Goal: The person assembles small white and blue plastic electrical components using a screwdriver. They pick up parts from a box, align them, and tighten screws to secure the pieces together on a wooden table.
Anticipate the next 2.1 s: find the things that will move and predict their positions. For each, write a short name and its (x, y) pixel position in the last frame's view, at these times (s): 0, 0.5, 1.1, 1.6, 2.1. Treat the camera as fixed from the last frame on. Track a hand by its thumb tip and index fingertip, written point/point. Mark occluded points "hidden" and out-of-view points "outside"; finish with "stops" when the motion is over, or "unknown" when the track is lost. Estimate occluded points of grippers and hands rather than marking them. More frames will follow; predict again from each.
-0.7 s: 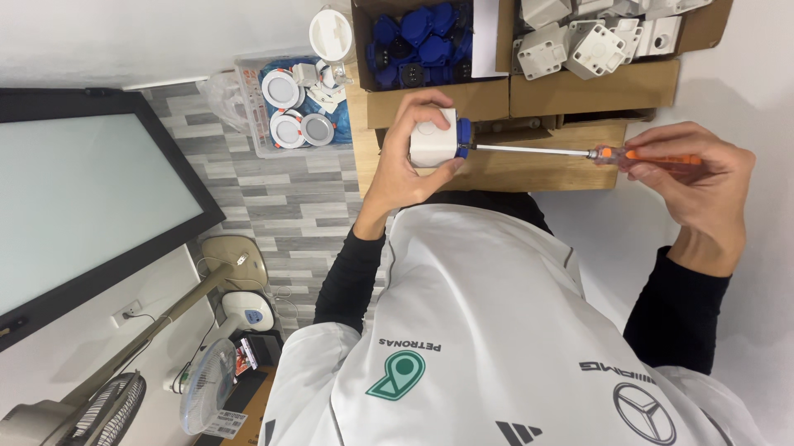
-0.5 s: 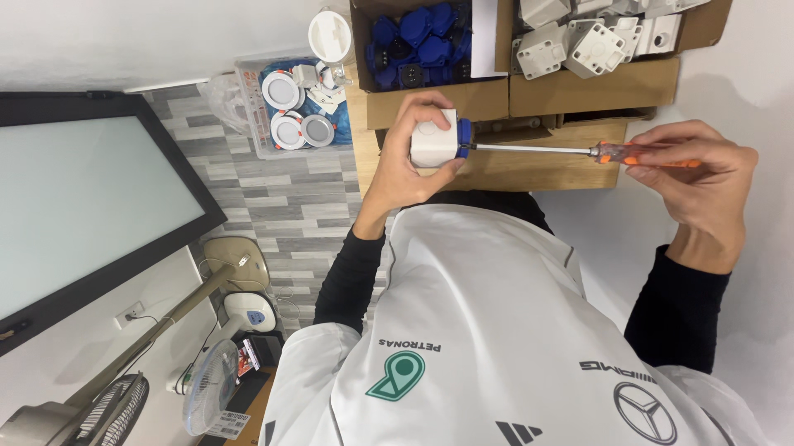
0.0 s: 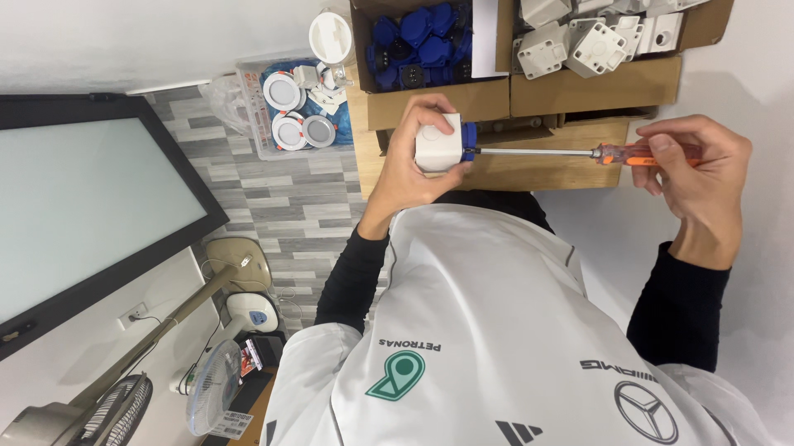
right hand: (651, 132)/(643, 136) (641, 163)/(647, 134) (618, 161)/(643, 143) (628, 149)/(642, 128) (638, 133)/(624, 141)

